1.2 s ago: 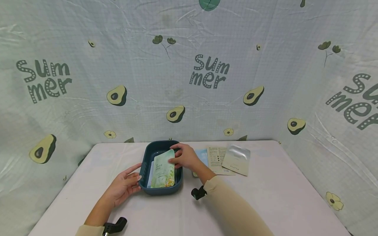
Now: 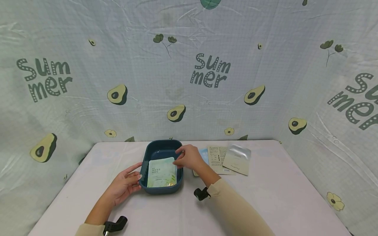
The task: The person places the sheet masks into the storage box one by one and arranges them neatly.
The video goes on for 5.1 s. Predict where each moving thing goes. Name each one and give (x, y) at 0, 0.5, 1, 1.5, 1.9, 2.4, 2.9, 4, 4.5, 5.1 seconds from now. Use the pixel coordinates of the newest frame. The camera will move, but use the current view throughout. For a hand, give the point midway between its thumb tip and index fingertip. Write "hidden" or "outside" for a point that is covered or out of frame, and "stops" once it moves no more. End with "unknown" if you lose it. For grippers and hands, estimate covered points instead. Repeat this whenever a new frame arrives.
right hand: (172, 157) (186, 159) (195, 160) (206, 161) (214, 161) (226, 159) (232, 156) (241, 150) stops

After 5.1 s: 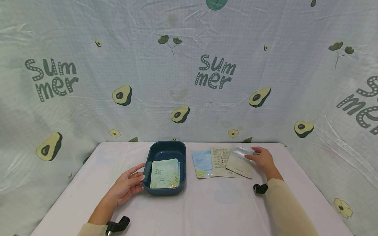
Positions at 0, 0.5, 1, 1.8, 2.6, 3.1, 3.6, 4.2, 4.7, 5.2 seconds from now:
cream sheet mask packet with silver top: (240, 163) (240, 163) (240, 163) (240, 162) (240, 162) (240, 163) (239, 162) (237, 162) (235, 163) (232, 166)

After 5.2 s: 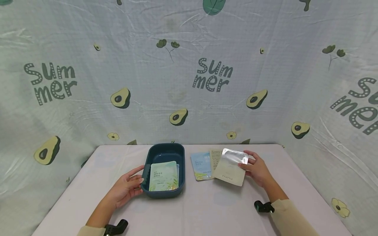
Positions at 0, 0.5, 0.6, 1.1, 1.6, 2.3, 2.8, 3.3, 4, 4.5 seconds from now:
cream sheet mask packet with silver top: (231, 167) (228, 169) (226, 170) (220, 171) (214, 172) (204, 170) (195, 167) (184, 167) (173, 168) (169, 169)
right hand: (239, 157) (235, 158) (234, 159) (227, 160) (221, 160) (210, 157) (201, 154) (191, 153) (180, 154) (175, 154)

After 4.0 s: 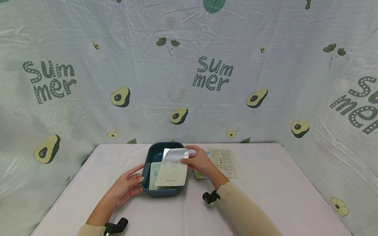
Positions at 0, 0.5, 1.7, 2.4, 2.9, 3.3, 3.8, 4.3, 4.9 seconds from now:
cream sheet mask packet with silver top: (173, 167) (169, 168) (166, 170) (165, 174) stops
right hand: (180, 153) (175, 153) (173, 155) (175, 159) (187, 159) (196, 160) (202, 161) (211, 159) (218, 156)

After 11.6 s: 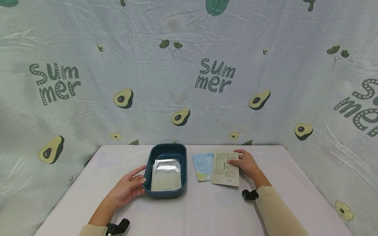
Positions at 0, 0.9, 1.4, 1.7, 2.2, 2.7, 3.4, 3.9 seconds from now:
beige sheet mask packet with printed text: (226, 169) (223, 174) (217, 178) (214, 180) (208, 180) (199, 177) (189, 173) (184, 173)
right hand: (228, 156) (225, 160) (219, 164) (216, 165) (211, 164) (203, 161) (193, 157) (189, 156)

